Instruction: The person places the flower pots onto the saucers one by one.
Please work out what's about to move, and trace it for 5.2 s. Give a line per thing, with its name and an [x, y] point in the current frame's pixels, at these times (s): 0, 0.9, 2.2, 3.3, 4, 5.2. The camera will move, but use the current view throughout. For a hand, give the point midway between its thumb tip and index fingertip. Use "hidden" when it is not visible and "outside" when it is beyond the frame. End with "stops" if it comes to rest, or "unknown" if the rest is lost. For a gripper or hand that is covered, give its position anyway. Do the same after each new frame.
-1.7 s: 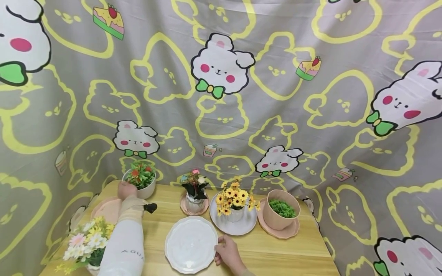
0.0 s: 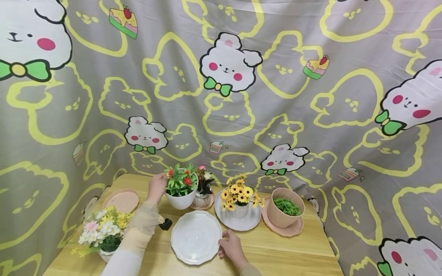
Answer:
white pot with red flowers and green leaves: [181, 189] [197, 222] [199, 226] stops
white ribbed pot with pink, white and yellow flowers: [106, 235] [106, 235] [106, 235] [106, 235] [110, 235] [154, 212]
left hand: [165, 177] [182, 213] [178, 216] [128, 267] [115, 258] [153, 231]
right hand: [220, 243] [220, 243] [220, 242] [215, 257] [195, 268] [160, 243]

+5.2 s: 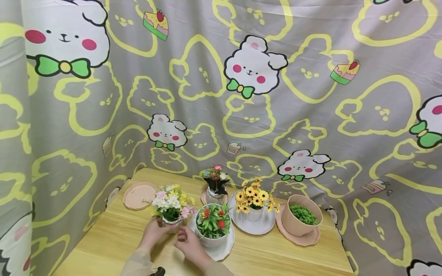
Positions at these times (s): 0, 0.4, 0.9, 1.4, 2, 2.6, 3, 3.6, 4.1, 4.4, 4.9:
white ribbed pot with pink, white and yellow flowers: [171, 207] [173, 207] [173, 206] [173, 206] [173, 206] [174, 205] [174, 204] [175, 203] [170, 191] [167, 193] [167, 201]
small pink saucer: [140, 196] [140, 196] [140, 196] [140, 196] [140, 196] [140, 204] [141, 210] [142, 217] [150, 218] [158, 220] [163, 223]
left hand: [168, 225] [170, 222] [157, 218] [126, 207] [127, 210] [123, 216] [124, 222] [122, 230] [131, 229] [142, 227] [149, 226]
right hand: [175, 237] [176, 234] [176, 233] [175, 235] [175, 229] [176, 215] [173, 213] [172, 211] [167, 199] [163, 203] [164, 211]

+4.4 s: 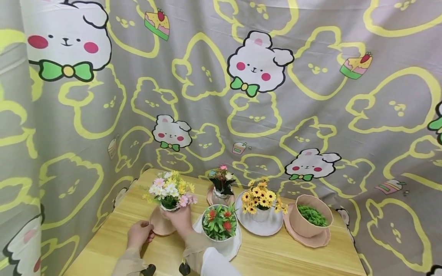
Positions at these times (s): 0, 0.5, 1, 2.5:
white ribbed pot with pink, white and yellow flowers: [172, 194] [172, 202] stops
right hand: [169, 205] [169, 212] [172, 213] [176, 218]

